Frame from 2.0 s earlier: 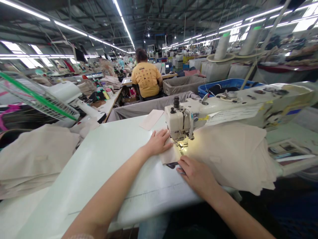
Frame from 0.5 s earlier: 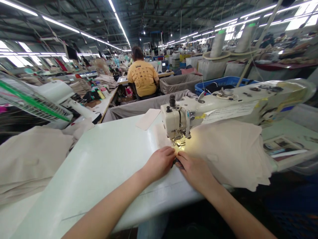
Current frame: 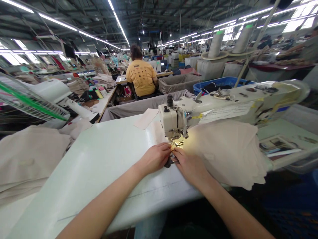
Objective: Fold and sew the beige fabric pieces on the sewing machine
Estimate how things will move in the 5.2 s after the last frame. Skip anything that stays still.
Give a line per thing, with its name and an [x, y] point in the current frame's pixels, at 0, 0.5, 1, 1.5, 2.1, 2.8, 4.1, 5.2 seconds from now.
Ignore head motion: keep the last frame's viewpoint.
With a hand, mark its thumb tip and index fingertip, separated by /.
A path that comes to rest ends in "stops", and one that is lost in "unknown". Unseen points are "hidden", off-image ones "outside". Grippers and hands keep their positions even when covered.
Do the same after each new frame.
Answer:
beige fabric piece: [159, 133] [157, 130] [157, 130] [157, 128] [154, 128] [151, 164] [151, 163] [152, 162]
left hand: [169, 155]/[173, 156] [168, 150]/[174, 148] [167, 151]/[174, 147] [167, 150]/[173, 145] [168, 149]/[171, 143] [170, 155]/[174, 152] [170, 156]/[174, 152] [177, 170]/[179, 169]
right hand: [175, 159]/[173, 154] [175, 161]/[172, 157] [175, 161]/[173, 157] [175, 161]/[173, 157] [175, 161]/[173, 158] [177, 163]/[175, 162] [178, 164]/[177, 163] [180, 166]/[179, 163]

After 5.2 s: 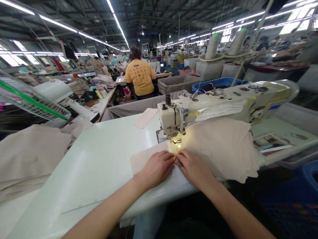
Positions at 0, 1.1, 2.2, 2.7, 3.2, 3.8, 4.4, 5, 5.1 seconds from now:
beige fabric piece: [152, 158] [149, 142] [144, 152] [160, 159] [159, 160] [158, 160] [157, 161] [147, 162] [148, 158]
left hand: [175, 165]/[177, 165] [167, 146]/[172, 145] [163, 156]/[168, 150] [145, 151]/[143, 151] [141, 155]/[140, 156] [141, 156]/[139, 157] [148, 163]/[139, 158] [166, 160]/[169, 155] [171, 159]/[173, 152]
right hand: [178, 162]/[177, 159] [175, 156]/[174, 152] [177, 161]/[176, 156] [186, 162]/[178, 155] [179, 159]/[173, 152] [172, 161]/[172, 148] [174, 165]/[171, 146] [178, 170]/[173, 171] [178, 167]/[173, 167]

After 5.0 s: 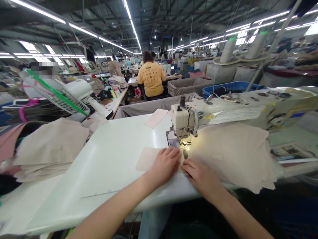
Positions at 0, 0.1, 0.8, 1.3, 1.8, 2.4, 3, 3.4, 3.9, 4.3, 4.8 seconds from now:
beige fabric piece: [157, 159] [158, 156] [160, 153] [161, 152] [162, 151] [160, 142] [159, 137] [166, 150] [182, 173] [180, 164] [179, 153]
left hand: [176, 160]/[179, 155] [180, 159]/[182, 152] [181, 153]/[183, 148] [181, 153]/[183, 147] [183, 165]/[185, 164] [181, 152]/[181, 154] [179, 147]/[181, 146] [177, 154]/[176, 153] [181, 163]/[184, 163] [180, 155]/[180, 157] [177, 154]/[180, 151]
right hand: [188, 170]/[182, 171] [188, 167]/[182, 167] [190, 164]/[186, 165] [190, 164]/[187, 164] [190, 165]/[187, 162] [189, 154]/[186, 154] [188, 155]/[185, 155] [188, 158]/[184, 155] [189, 166]/[185, 164] [187, 157]/[184, 158] [188, 157]/[185, 156]

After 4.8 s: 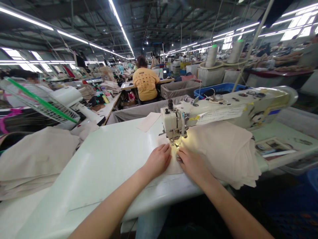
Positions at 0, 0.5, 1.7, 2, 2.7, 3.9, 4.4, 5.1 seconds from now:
beige fabric piece: [172, 155] [171, 154] [147, 130] stops
beige fabric piece: [222, 151] [222, 151] [219, 151] [212, 153] [166, 172] [160, 179] [163, 178] [163, 177]
left hand: [170, 156]/[173, 153] [175, 175]/[177, 164] [185, 165]/[193, 159] [179, 174]/[191, 172] [143, 175]/[142, 182] [140, 180]/[137, 171] [141, 183]/[147, 180] [140, 183]/[147, 180]
right hand: [180, 159]/[178, 158] [188, 163]/[183, 161] [198, 172]/[196, 177] [195, 198]/[196, 180] [186, 172]/[185, 163] [180, 172]/[178, 172] [181, 173]/[180, 173] [180, 171]/[180, 170]

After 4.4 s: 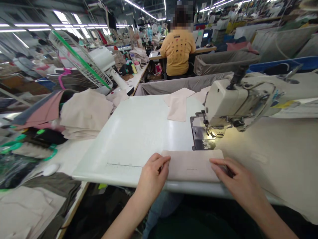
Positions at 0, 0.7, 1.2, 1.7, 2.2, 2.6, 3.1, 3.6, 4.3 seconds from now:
beige fabric piece: [192, 165] [192, 165] [189, 164] [189, 163] [180, 150] [191, 133] [196, 131] stops
left hand: [167, 162]/[172, 160] [166, 161]/[172, 160] [168, 160]/[171, 160] [168, 160]/[170, 159] [161, 138]/[164, 139] [198, 128]/[196, 123] [200, 123]/[199, 121] [201, 123]/[202, 121] [200, 122]/[202, 119]
right hand: [214, 166]/[210, 164] [214, 164]/[211, 161] [218, 161]/[214, 163] [218, 160]/[213, 162] [203, 163]/[199, 161] [204, 160]/[201, 159] [209, 154]/[206, 153] [211, 153]/[209, 153] [211, 152]/[209, 152]

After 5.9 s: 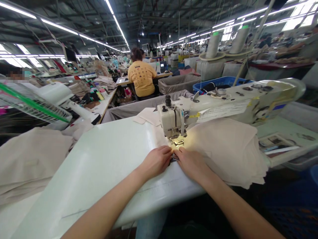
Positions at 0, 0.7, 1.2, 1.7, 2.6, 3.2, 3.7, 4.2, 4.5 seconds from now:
beige fabric piece: [161, 135] [156, 132] [155, 132] [152, 138] [155, 135] [157, 131] [157, 130] [146, 139] [150, 156]
left hand: [172, 157]/[174, 158] [169, 149]/[172, 150] [167, 150]/[172, 145] [170, 155]/[170, 152] [168, 155]/[168, 146] [166, 150]/[168, 144] [166, 150]/[168, 142] [163, 148]/[161, 151] [170, 158]/[171, 158]
right hand: [178, 156]/[176, 157] [177, 155]/[175, 154] [178, 156]/[175, 154] [179, 158]/[178, 158] [182, 162]/[177, 159] [181, 160]/[174, 155] [181, 160]/[174, 156] [180, 160]/[174, 157] [176, 162]/[174, 161]

